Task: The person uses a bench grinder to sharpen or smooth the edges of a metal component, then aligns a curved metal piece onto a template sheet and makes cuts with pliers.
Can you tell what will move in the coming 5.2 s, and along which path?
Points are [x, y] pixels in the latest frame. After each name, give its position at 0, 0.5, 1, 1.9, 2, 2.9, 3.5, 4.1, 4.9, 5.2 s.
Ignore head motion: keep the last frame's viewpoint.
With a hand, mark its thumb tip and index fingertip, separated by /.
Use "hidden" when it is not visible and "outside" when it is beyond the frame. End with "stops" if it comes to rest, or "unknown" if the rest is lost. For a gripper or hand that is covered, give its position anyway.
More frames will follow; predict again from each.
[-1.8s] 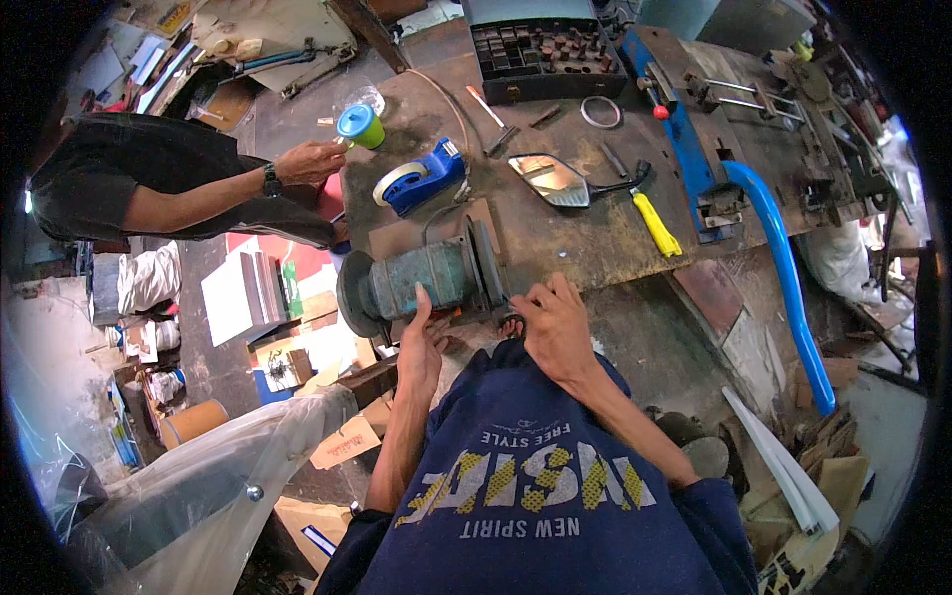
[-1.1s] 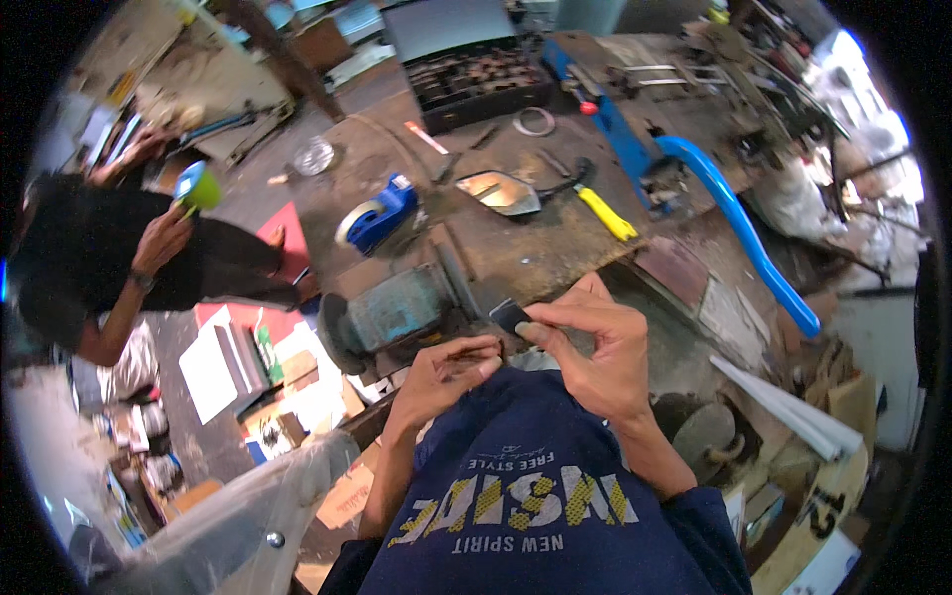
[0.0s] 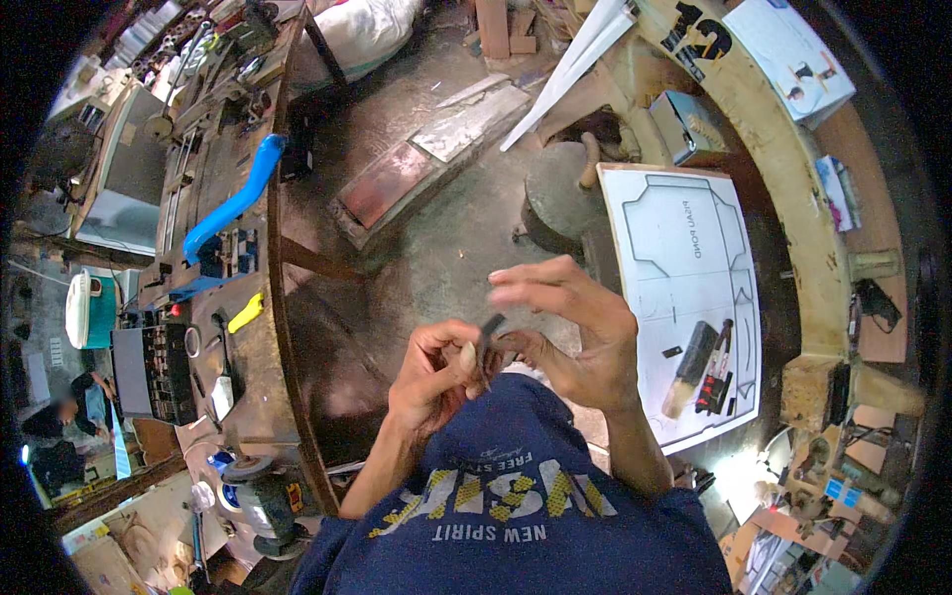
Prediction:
short curved metal strip: [488, 332] [279, 203] [145, 270] [168, 283] [168, 283] [131, 263] [340, 369] [629, 448] [669, 391] [670, 390]
white template board: [684, 297] [684, 297] [684, 297] [684, 297] [684, 297] [684, 297] [684, 297] [665, 313] [703, 353] [703, 353]
blue bender lever: [238, 201] [238, 201] [255, 226] [267, 236] [272, 237] [257, 233] [215, 141] hidden hidden hidden
left hand: [471, 352]/[489, 341] [270, 228]/[272, 216] [146, 292]/[141, 279] [166, 305]/[164, 292] [166, 304]/[164, 291] [133, 270]/[132, 271] [221, 145]/[248, 145] [572, 162]/[565, 163] [645, 332]/[649, 328] [665, 367]/[680, 364]
right hand: [507, 342]/[509, 310] [322, 166]/[310, 151] [250, 226]/[278, 206] [252, 217]/[292, 194] [259, 219]/[298, 196] [250, 224]/[289, 204] [259, 161]/[260, 126] [622, 450]/[617, 449] [660, 410]/[670, 407] [658, 411]/[675, 405]

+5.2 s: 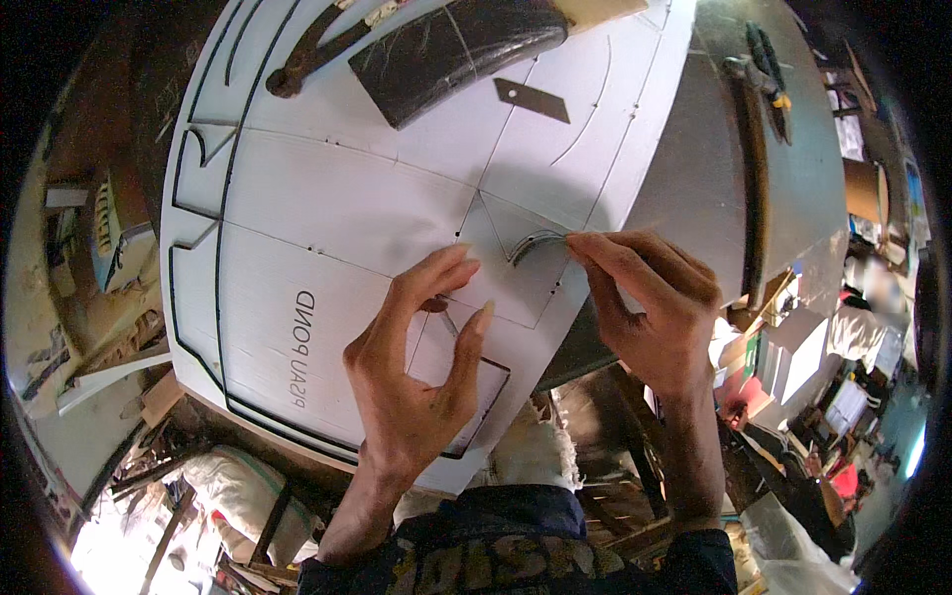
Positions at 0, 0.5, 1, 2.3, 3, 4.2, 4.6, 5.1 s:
short curved metal strip: [537, 242] [533, 243] [530, 244] [516, 244] [510, 243] hidden [519, 238] [519, 238]
black-taped mallet block: [476, 48] [476, 48] [476, 48] [654, 110] [699, 214] [560, 278] [651, 273] [776, 332]
white template board: [409, 186] [409, 186] [409, 186] [409, 186] [409, 186] [409, 186] [409, 186] [367, 173]
left hand: [477, 308]/[460, 250] [482, 298]/[463, 228] [495, 279]/[482, 239] [481, 269]/[449, 197] [480, 269]/[453, 193] [307, 408]/[228, 387] [288, 452]/[248, 437] [288, 426]/[277, 404]
right hand: [592, 268]/[578, 236] [590, 256]/[576, 233] [593, 288]/[571, 231] [741, 208]/[742, 139] [672, 308]/[711, 257] [566, 379]/[622, 316] [620, 369]/[676, 325] [775, 312]/[827, 252]

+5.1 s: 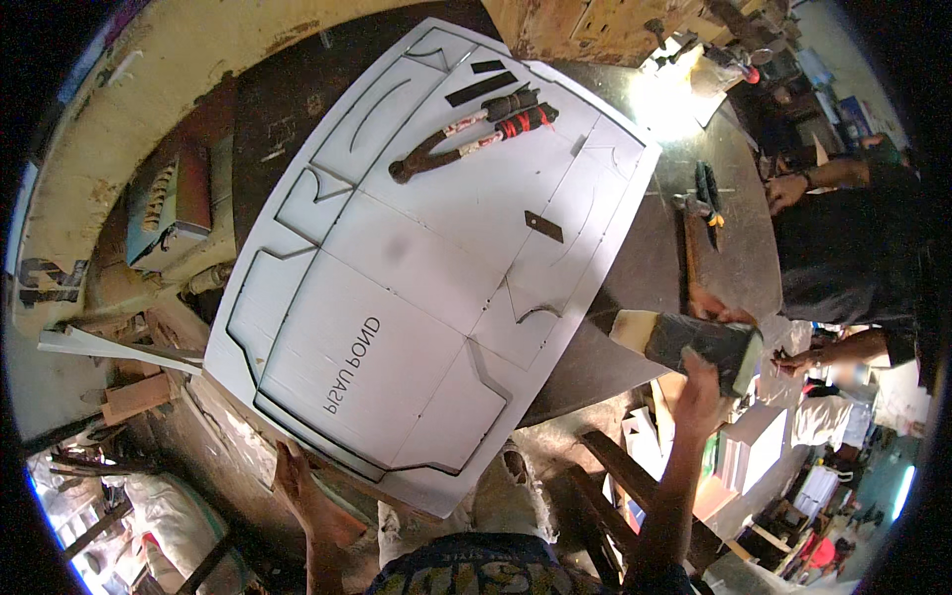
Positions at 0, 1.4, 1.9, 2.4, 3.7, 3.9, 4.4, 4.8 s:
black-taped mallet block: [687, 345] [678, 378] [660, 281] [653, 270] [666, 254] stops
white template board: [424, 253] [434, 282] [434, 270] stops
left hand: [297, 444]/[283, 428] [291, 447]/[271, 431] [498, 306]/[518, 258] [489, 309]/[529, 213] [300, 295]/[341, 236] [340, 281]/[386, 226] [473, 300]/[488, 238] [496, 323]/[505, 208]
right hand: [691, 342]/[730, 308] [599, 336]/[619, 291] [646, 223]/[689, 223] [631, 255]/[684, 228] [646, 252]/[688, 232] [640, 253]/[687, 232] stops

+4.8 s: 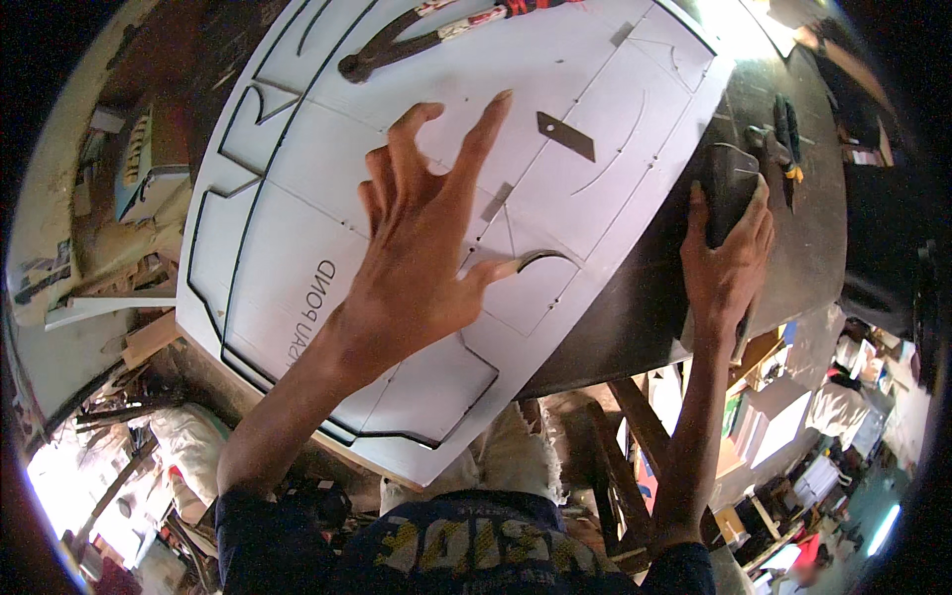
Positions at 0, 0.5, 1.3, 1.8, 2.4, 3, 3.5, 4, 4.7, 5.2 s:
black-taped mallet block: [729, 208] [744, 249] stops
white template board: [431, 193] [431, 193] [440, 200] [397, 191] [339, 135] stops
left hand: [497, 267]/[508, 109] [318, 322]/[236, 272] [360, 479]/[377, 454] [232, 412]/[239, 396] [280, 416]/[287, 399] [441, 556]/[449, 548] [400, 530]/[396, 516] outside/[250, 592] [317, 588]/[313, 583] outside
right hand: [698, 191]/[761, 176] [599, 314]/[593, 257] [679, 282]/[709, 242] [729, 242]/[768, 212] [560, 420]/[568, 399] [577, 398]/[569, 397] [494, 388]/[499, 373] [367, 214]/[334, 170] [312, 144]/[296, 108] [144, 460]/[140, 460]

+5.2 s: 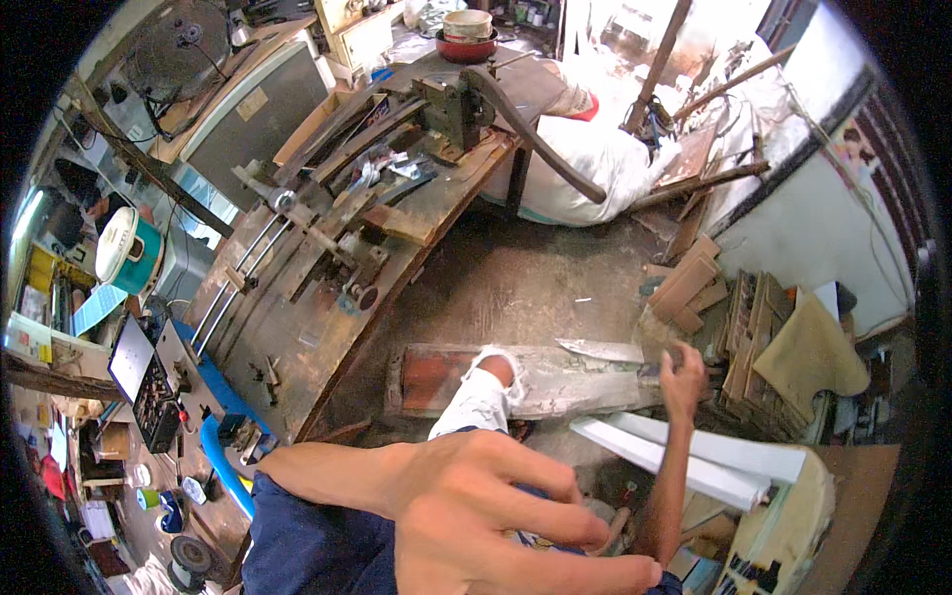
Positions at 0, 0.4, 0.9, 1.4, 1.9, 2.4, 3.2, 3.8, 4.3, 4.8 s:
long straight metal strip: hidden hidden [415, 96] [603, 86] [669, 485] outside outside [209, 593] [183, 564] [204, 568]
left hand: outside [429, 104]/[425, 101] [394, 99]/[392, 96] [578, 68]/[588, 64] [672, 441]/[679, 440] outside outside outside [229, 580]/[233, 564] [195, 571]/[214, 566]
right hand: [666, 363]/[674, 350] [619, 316]/[622, 311] [626, 213]/[630, 214] [556, 41]/[543, 69] [648, 544]/[663, 548] outside outside outside/[209, 590] [186, 564]/[178, 559] [205, 567]/[203, 564]

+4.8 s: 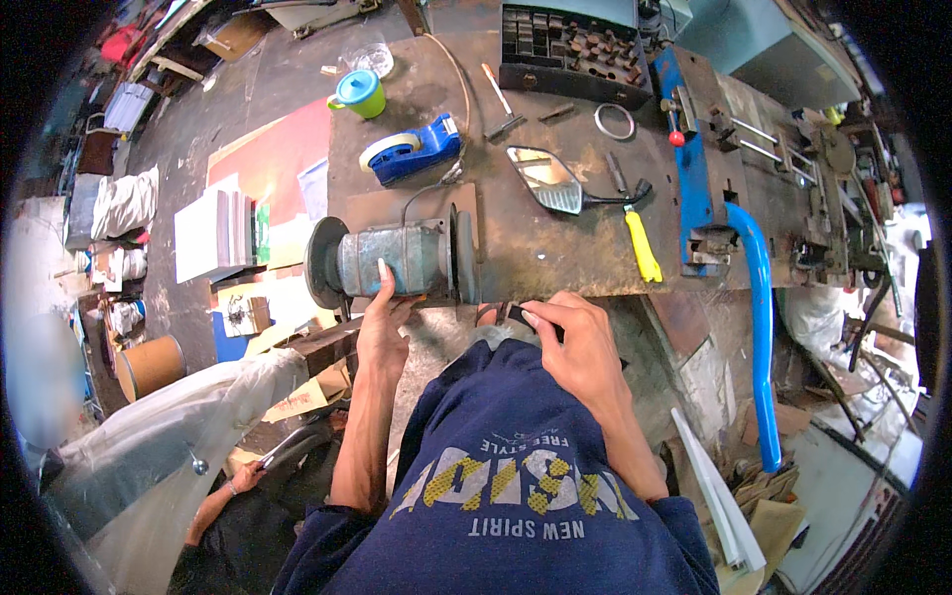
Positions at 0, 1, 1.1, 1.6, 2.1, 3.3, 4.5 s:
long straight metal strip: [518, 312] [481, 307] [478, 307] [515, 316] [573, 320] [708, 106] [692, 118]
blue bender lever: [762, 327] [762, 327] [762, 327] [762, 327] [762, 327] [745, 311] [711, 311]
left hand: [386, 271]/[396, 274] [393, 268]/[404, 266] [394, 267]/[407, 268] [390, 270]/[406, 277] [429, 324]/[438, 328] [700, 111]/[705, 103] [669, 110]/[687, 109]
right hand: [535, 318]/[531, 308] [495, 314]/[492, 296] [492, 314]/[490, 297] [523, 315]/[524, 295] [581, 286]/[587, 270] [739, 363]/[752, 364] [724, 380]/[723, 404]

